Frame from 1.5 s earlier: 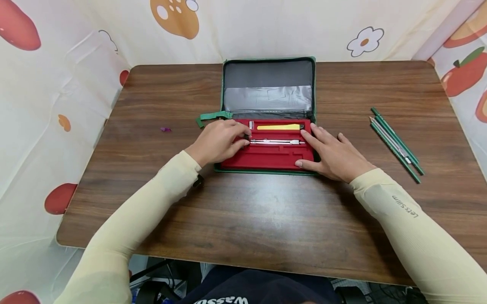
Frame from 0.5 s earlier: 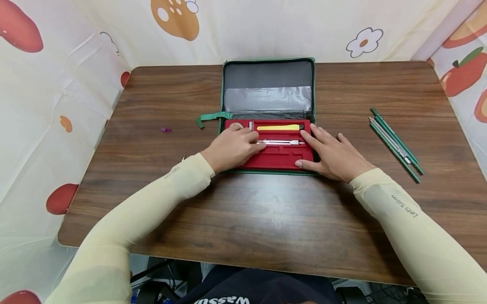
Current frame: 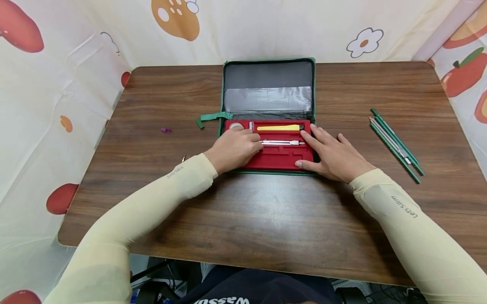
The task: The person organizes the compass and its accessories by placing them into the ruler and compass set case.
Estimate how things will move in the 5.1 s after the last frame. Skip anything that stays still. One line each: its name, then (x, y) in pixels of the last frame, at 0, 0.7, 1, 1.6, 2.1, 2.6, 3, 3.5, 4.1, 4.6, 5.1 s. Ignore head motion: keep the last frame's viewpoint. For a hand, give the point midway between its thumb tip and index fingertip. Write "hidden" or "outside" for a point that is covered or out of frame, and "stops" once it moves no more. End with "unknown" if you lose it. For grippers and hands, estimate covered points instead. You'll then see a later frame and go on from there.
small green lead case: (200, 124) hidden hidden (202, 130) (228, 138) (258, 147) hidden hidden hidden (271, 149) (271, 149)
left hand: (260, 151) (227, 135) (200, 126) (201, 127) (232, 135) (254, 149) (266, 151) (275, 150) (277, 154) (265, 154) (208, 132)

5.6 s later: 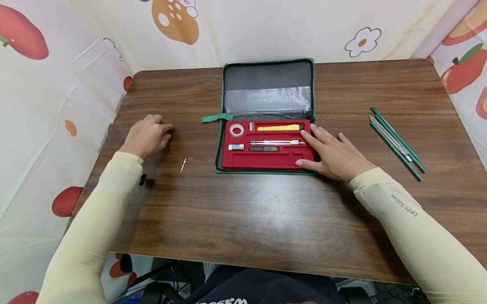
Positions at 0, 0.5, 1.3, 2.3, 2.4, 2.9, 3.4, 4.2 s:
small purple piece: (170, 132) (174, 131) hidden (238, 130) stops
left hand: (168, 130) (173, 130) (220, 126) (237, 134) (237, 134) (226, 135) (191, 142) (179, 162)

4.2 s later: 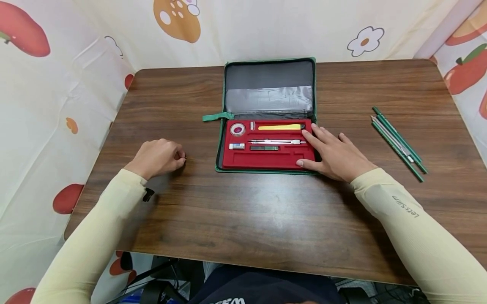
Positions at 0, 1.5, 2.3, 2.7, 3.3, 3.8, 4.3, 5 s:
small metal compass needle: (184, 160) hidden hidden hidden (293, 149) stops
left hand: (180, 161) (271, 142) (293, 148) (301, 148) (252, 140) (219, 142) (229, 146) (229, 147)

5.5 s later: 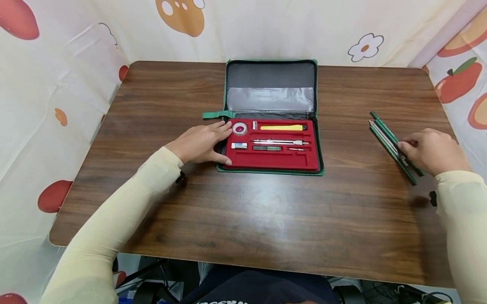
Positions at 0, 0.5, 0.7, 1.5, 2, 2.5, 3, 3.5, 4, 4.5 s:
green pencil: (393, 137) (397, 137) (400, 141) (394, 109) (340, 136) (310, 142) (268, 152) (267, 155) (271, 157) (271, 158)
right hand: (407, 144) (413, 147) (414, 146) (384, 120) (327, 144) (310, 153) (284, 157) (289, 159) (297, 155) (317, 153)

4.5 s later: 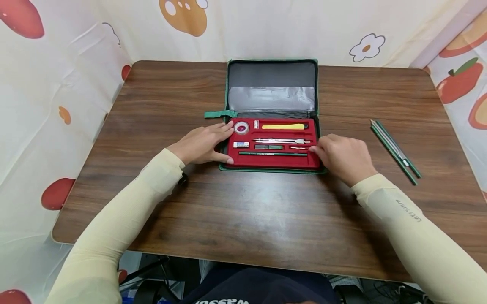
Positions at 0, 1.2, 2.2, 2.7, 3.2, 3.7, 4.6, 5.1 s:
green pencil: (399, 149) (401, 147) (370, 123) (338, 139) (301, 140) (261, 155) (273, 157) (274, 157)
right hand: (318, 152) (410, 148) (374, 129) (335, 142) (307, 148) (275, 157) (297, 158) (351, 146)

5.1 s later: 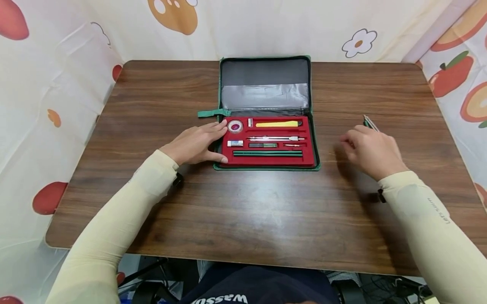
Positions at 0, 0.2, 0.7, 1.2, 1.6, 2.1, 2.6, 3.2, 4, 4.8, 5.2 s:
green pencil: (366, 125) (366, 125) (376, 154) (375, 153) (347, 135) (329, 124) (305, 135) (247, 150) (256, 158) (269, 158) (269, 158)
right hand: (345, 142) (361, 141) (376, 143) (378, 146) (351, 129) (337, 122) (310, 137) (256, 153) (265, 152) (350, 133) (384, 131)

